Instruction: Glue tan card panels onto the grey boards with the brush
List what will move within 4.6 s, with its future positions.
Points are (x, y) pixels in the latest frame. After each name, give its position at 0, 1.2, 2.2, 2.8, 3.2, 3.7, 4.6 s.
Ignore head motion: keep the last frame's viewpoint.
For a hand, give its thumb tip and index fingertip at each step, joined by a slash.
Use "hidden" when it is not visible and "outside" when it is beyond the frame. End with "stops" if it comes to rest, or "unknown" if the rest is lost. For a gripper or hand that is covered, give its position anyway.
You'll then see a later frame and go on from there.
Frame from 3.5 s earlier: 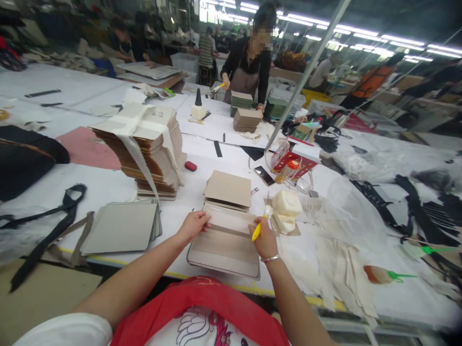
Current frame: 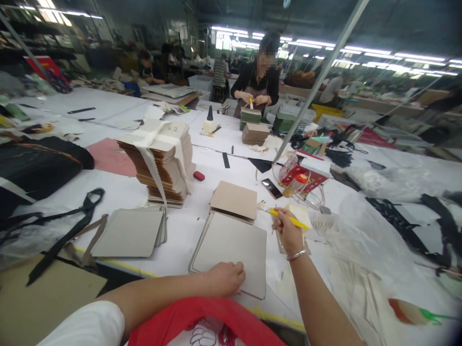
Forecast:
yellow-handled glue brush: hidden hidden (278, 234) (269, 261) (268, 259) (271, 258) (274, 256)
tan card panel: (235, 199) (235, 199) (242, 209) (230, 249) stops
grey board: (231, 250) (223, 278) stops
left hand: (240, 298)/(241, 279) (239, 214)/(241, 206) (232, 219)/(229, 207) (202, 243)/(200, 249) (205, 242)/(199, 249) (207, 243)/(199, 249) (203, 242)/(198, 247)

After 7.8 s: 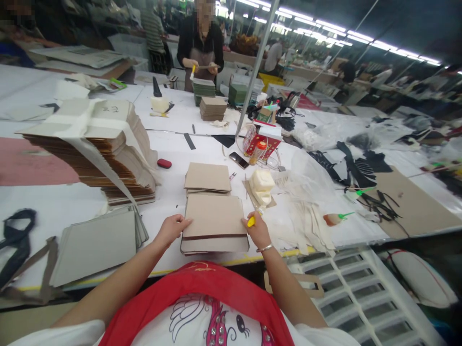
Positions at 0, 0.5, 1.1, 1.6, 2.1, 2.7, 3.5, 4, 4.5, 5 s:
yellow-handled glue brush: (253, 220) (253, 224) (253, 225) (252, 224) (254, 220) (211, 195) (289, 231) (288, 229) (277, 228) (239, 199)
white fabric strip: hidden hidden hidden hidden hidden hidden hidden (269, 232) (248, 242) (212, 207)
left hand: (193, 219)/(185, 226) (189, 219)/(184, 227) (191, 220)/(184, 228) (193, 221)/(185, 229) (191, 221)/(181, 222) (214, 233)/(218, 220) (213, 238)/(215, 223) (216, 235)/(217, 223) (252, 252)/(253, 240) (193, 210)/(190, 216)
right hand: (244, 219)/(249, 219) (243, 224)/(247, 224) (244, 225)/(248, 225) (245, 226)/(247, 225) (242, 224)/(248, 219) (210, 191)/(209, 195) (284, 229)/(283, 228) (286, 233)/(282, 228) (270, 240)/(269, 233) (232, 205)/(233, 199)

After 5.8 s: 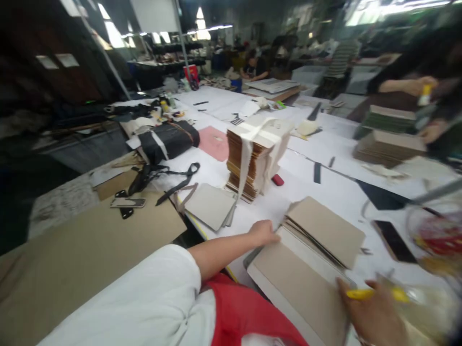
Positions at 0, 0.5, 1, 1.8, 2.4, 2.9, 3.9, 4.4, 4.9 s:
yellow-handled glue brush: hidden hidden outside outside outside (410, 264) (389, 252) outside (404, 300)
grey board: (210, 205) (207, 203) (211, 190) (291, 281) (298, 286) (285, 306) stops
white fabric strip: (309, 256) (301, 248) (301, 248) hidden hidden hidden hidden hidden hidden
left hand: (273, 235)/(268, 232) (194, 216)/(203, 207) (206, 200)/(213, 196) (282, 315)/(300, 314) (286, 329)/(305, 316) (332, 257)/(331, 256) (319, 242)/(325, 235) (330, 226)/(330, 223) (335, 242)/(325, 230)

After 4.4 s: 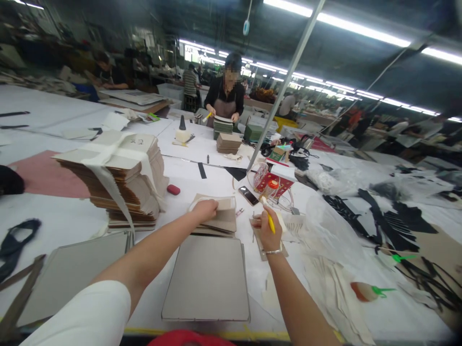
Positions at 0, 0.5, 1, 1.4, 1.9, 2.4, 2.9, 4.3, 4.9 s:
yellow-handled glue brush: (269, 217) (251, 238) (252, 281) (250, 281) (249, 280) (246, 274) (245, 272) hidden (267, 308)
tan card panel: (214, 208) (208, 214) (209, 268) (209, 269) (207, 268) (209, 266) (208, 265) (204, 275) (204, 275)
left hand: (213, 212)/(213, 209) (206, 231)/(201, 223) (174, 272)/(172, 281) (175, 271)/(170, 281) (180, 272)/(170, 283) (175, 272)/(168, 278) (173, 272)/(168, 279) (180, 279)/(192, 270) (184, 282)/(192, 271)
right hand: (263, 213)/(262, 208) (239, 236)/(244, 233) (243, 279)/(245, 276) (241, 279)/(243, 274) (243, 278)/(244, 273) (239, 276)/(242, 271) (237, 278)/(240, 273) unknown

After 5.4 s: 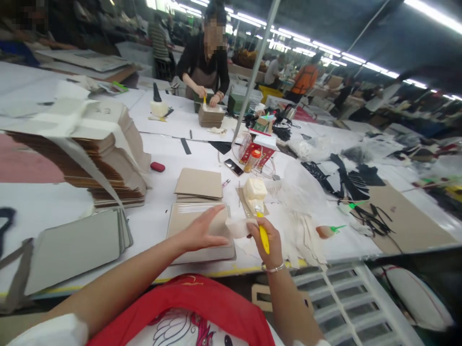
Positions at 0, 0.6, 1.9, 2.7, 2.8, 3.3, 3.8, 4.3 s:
yellow-handled glue brush: (262, 231) (228, 209) (206, 208) (206, 213) (201, 214) (225, 218) (195, 220) (256, 220)
white fabric strip: (232, 227) (202, 211) (195, 208) (195, 209) (195, 210) (200, 214) (207, 208) (207, 207)
left hand: (222, 240)/(222, 212) (180, 212)/(175, 219) (177, 216)/(180, 208) (179, 218)/(181, 217) (180, 219)/(183, 217) (172, 236)/(175, 228) (185, 229)/(183, 231) (110, 257)/(98, 238)
right hand: (250, 224)/(250, 227) (219, 208)/(222, 208) (206, 214)/(203, 209) (198, 222)/(199, 214) (195, 223)/(195, 216) (218, 223)/(214, 217) (191, 228)/(189, 225) (250, 222)/(250, 220)

